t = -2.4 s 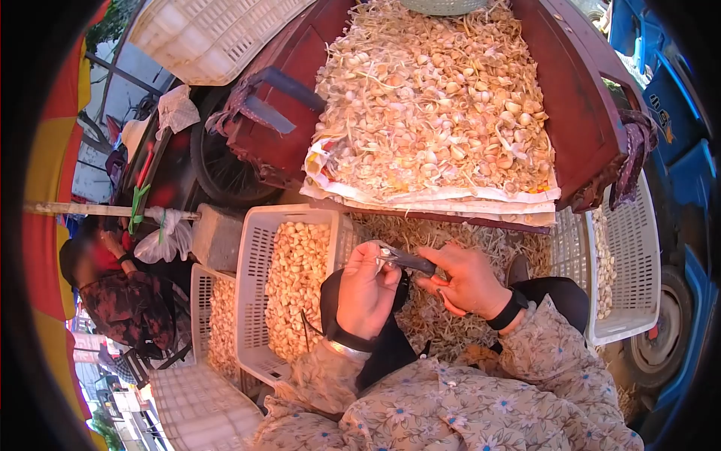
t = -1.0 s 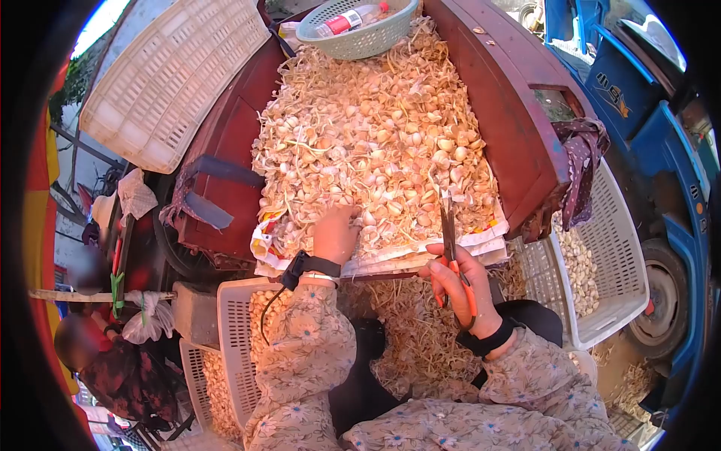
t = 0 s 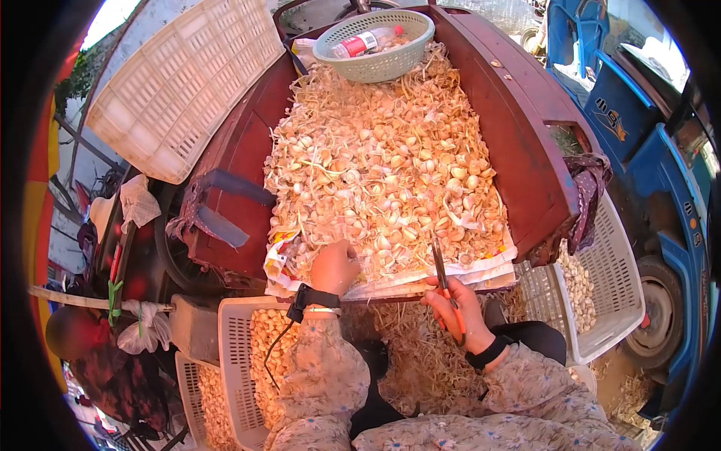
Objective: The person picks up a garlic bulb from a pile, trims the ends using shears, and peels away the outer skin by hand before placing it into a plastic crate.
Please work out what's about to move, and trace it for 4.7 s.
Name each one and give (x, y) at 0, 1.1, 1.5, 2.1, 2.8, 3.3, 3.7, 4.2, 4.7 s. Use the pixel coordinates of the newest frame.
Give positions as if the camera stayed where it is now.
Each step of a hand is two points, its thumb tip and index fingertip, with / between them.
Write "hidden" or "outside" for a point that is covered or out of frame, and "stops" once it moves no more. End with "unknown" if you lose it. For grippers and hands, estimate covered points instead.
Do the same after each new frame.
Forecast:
orange-handled shears: (445, 290) (442, 290) (446, 287) (470, 269) (469, 282) (490, 269) (468, 278) (456, 286) (452, 282)
small garlic bulb: hidden (362, 227) (395, 268) (415, 279) (441, 293) (433, 291) hidden hidden hidden
left hand: (352, 260)/(349, 255) (364, 234)/(366, 219) (405, 276)/(408, 262) (422, 284)/(429, 269) (434, 289)/(441, 282) (433, 289)/(432, 292) (387, 256)/(395, 251) (370, 248)/(367, 242) (390, 239)/(390, 231)
right hand: (428, 296)/(429, 285) (425, 298)/(428, 285) (442, 302)/(452, 272) (457, 280)/(452, 258) (444, 291)/(446, 268) (454, 281)/(467, 256) (439, 281)/(451, 256) (435, 287)/(443, 270) (437, 284)/(439, 278)

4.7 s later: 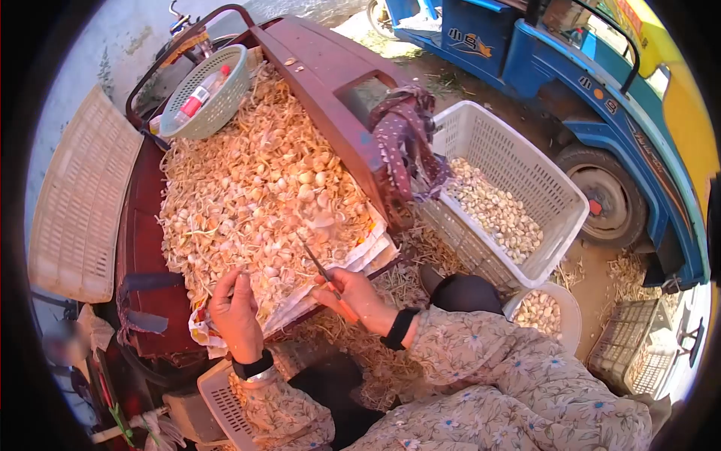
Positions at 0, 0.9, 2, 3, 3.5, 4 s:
orange-handled shears: (330, 283) (336, 282) (332, 288) (319, 321) (313, 370) (314, 326)
small garlic bulb: hidden hidden hidden (277, 331) (303, 386) hidden
left hand: (243, 276)/(243, 269) (215, 201)/(219, 200) (280, 275)/(267, 275) (289, 332)/(277, 323) (312, 386)/(301, 394) (226, 436)/(219, 435)
right hand: (314, 291)/(318, 284) (322, 297)/(326, 290) (314, 299)/(319, 291) (323, 334)/(307, 310) (315, 393)/(296, 367) (302, 334)/(296, 322)

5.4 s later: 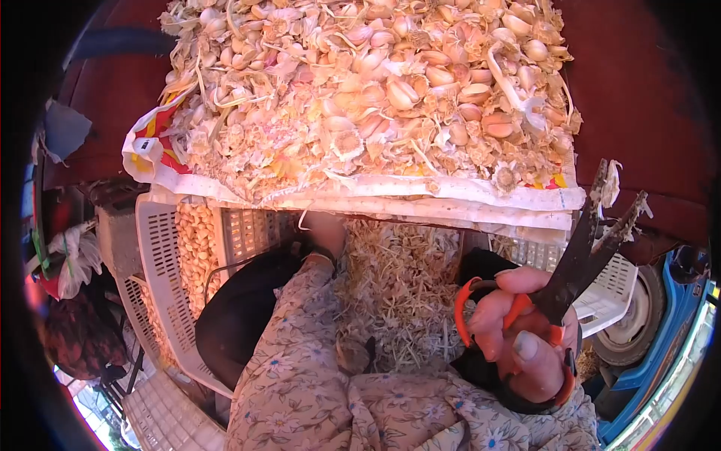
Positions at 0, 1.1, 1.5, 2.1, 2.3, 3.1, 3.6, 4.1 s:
orange-handled shears: (544, 307) (490, 242) (475, 271) (467, 211) (466, 191) (441, 307) (458, 297) (445, 297)
small garlic bulb: hidden hidden hidden hidden hidden (286, 222) (354, 263) (351, 260)
left hand: (336, 225)/(335, 220) (413, 255)/(406, 246) (392, 328)/(380, 312) (381, 169)/(378, 164) (370, 182)/(370, 172) (260, 229)/(270, 178) (373, 282)/(354, 244) (368, 276)/(355, 245)
right hand: (517, 347)/(508, 270) (457, 256)/(452, 218) (457, 284)/(438, 267) (465, 213)/(437, 183) (458, 201)/(425, 176) (408, 330)/(425, 281) (445, 313)/(466, 273) (436, 315)/(450, 286)

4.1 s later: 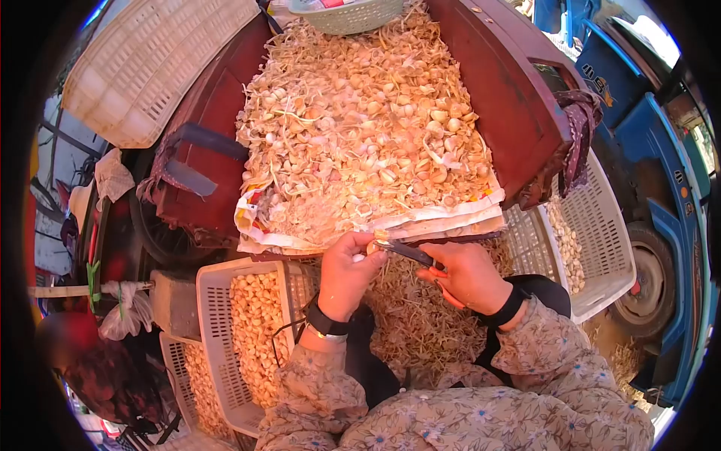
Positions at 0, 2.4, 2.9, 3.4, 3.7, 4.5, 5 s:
orange-handled shears: (428, 262) hidden (528, 448) (421, 431) (330, 430) (392, 329) (460, 203)
small garlic bulb: (375, 247) hidden (471, 433) (247, 379) hidden hidden hidden

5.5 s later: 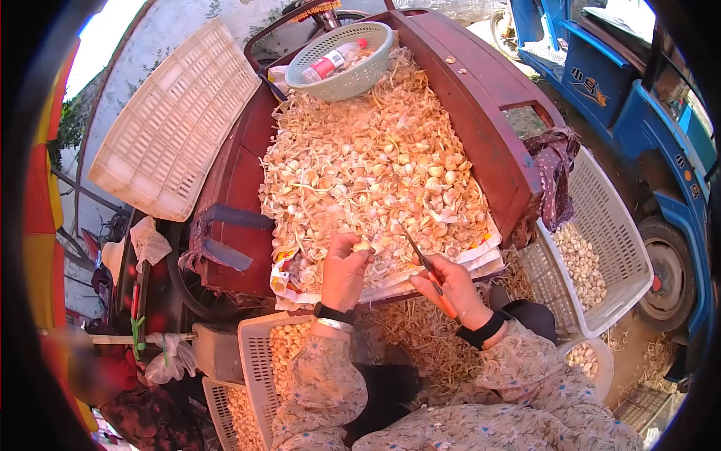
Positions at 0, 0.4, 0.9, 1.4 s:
orange-handled shears: (429, 268) (418, 282) (439, 275) (435, 278)
small garlic bulb: (362, 247) (377, 269) (340, 306) hidden
left hand: (366, 249)/(359, 241) (383, 275)/(370, 263) (341, 312)/(333, 294) (282, 408)/(278, 406)

